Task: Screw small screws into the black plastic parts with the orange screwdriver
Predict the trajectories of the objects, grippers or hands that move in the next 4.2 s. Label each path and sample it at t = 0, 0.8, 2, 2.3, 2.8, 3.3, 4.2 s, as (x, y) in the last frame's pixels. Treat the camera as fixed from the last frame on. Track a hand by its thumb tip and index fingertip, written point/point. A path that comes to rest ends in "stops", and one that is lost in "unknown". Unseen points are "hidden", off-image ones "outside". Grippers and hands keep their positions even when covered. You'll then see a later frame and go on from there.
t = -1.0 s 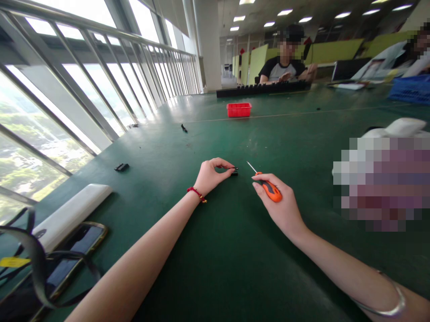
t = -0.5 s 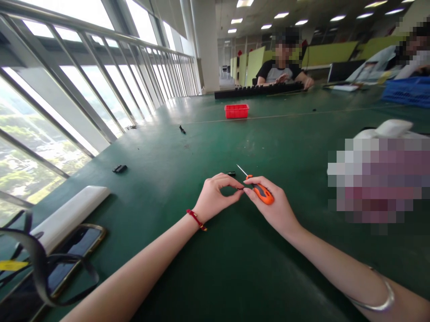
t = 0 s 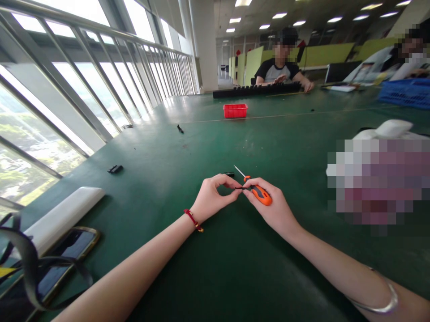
small black plastic part: (230, 174) (230, 175) (136, 190) (134, 188) (134, 189) (134, 189) (148, 183)
left hand: (240, 191)/(240, 190) (227, 179)/(228, 179) (137, 192)/(134, 191) (133, 190)/(131, 190) (133, 192)/(131, 191) (132, 191)/(130, 190) (152, 187)/(148, 185)
right hand: (245, 192)/(245, 191) (248, 187)/(247, 188) (247, 189)/(246, 190) (247, 188)/(246, 190) (247, 188)/(246, 191) (247, 189)/(246, 191) (249, 184)/(246, 188)

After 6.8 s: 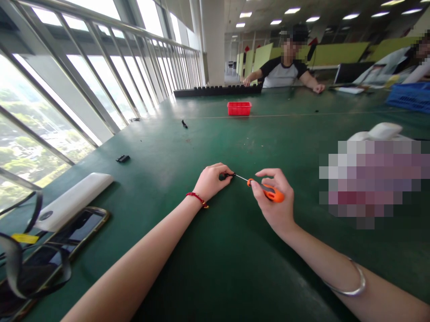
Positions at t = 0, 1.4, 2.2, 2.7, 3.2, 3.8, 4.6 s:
orange screwdriver: (265, 190) (268, 188) (267, 187) (264, 180) (264, 190) (264, 184) (260, 191)
right hand: (251, 184)/(257, 179) (255, 182)/(264, 171) (254, 181)/(258, 178) (255, 182)/(262, 172) (251, 184)/(259, 174) (252, 186)/(269, 164) (248, 187)/(255, 176)

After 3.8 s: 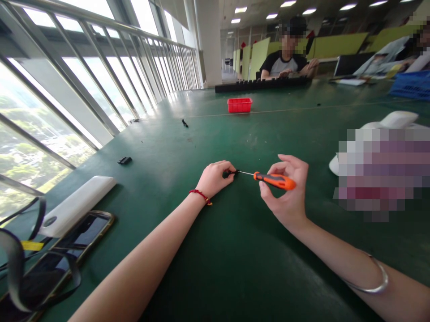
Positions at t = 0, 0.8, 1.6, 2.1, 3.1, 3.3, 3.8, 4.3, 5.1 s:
right hand: (260, 182)/(278, 158) (256, 184)/(262, 172) (259, 181)/(264, 170) (256, 181)/(264, 168) (260, 180)/(269, 164) (259, 181)/(265, 170) (255, 182)/(263, 171) (257, 180)/(262, 170) (258, 181)/(268, 166)

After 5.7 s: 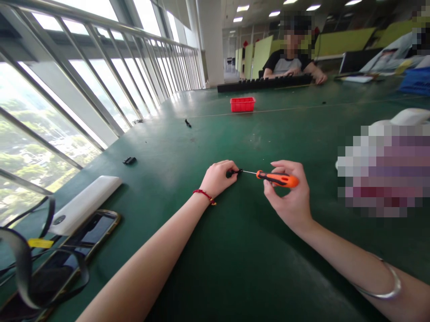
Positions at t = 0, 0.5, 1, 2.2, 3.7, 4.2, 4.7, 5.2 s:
orange screwdriver: (276, 178) (275, 187) (275, 178) (274, 186) stops
right hand: (264, 182)/(272, 168) (260, 183)/(264, 174) (263, 183)/(271, 167) (260, 182)/(265, 172) (263, 180)/(265, 183) (261, 181)/(263, 184) stops

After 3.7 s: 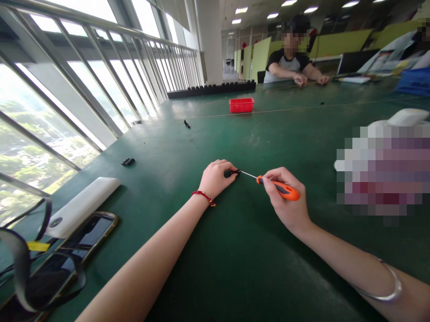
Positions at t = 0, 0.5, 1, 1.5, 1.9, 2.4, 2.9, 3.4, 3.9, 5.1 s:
orange screwdriver: (277, 187) (276, 189) (275, 187) (275, 188) (274, 188) (273, 178) (270, 189) (271, 185) (270, 190) (269, 183)
right hand: (263, 181)/(264, 184) (261, 182)/(262, 186) (260, 182)/(262, 185) (259, 183)/(261, 185) (258, 184)/(262, 179) (262, 183)/(272, 166) (256, 186)/(264, 170) (259, 185)/(263, 174) (257, 186)/(264, 172) (258, 188)/(266, 169)

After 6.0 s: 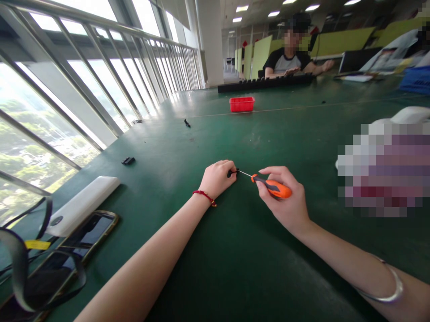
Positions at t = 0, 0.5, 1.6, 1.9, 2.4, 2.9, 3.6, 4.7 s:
small black plastic part: (232, 173) (232, 173) (229, 167) (228, 168) (230, 170) (238, 167) (252, 179) (235, 174)
left hand: (233, 174)/(234, 175) (233, 175)/(234, 175) (230, 170)/(232, 168) (231, 170)/(227, 167) (235, 170)/(233, 172) (240, 169)/(239, 169) (250, 181)/(249, 180) (237, 176)/(236, 176)
right hand: (258, 184)/(260, 177) (256, 187)/(260, 174) (257, 182)/(257, 178) (252, 184)/(253, 181) (251, 184)/(250, 181) (253, 183)/(251, 179) stops

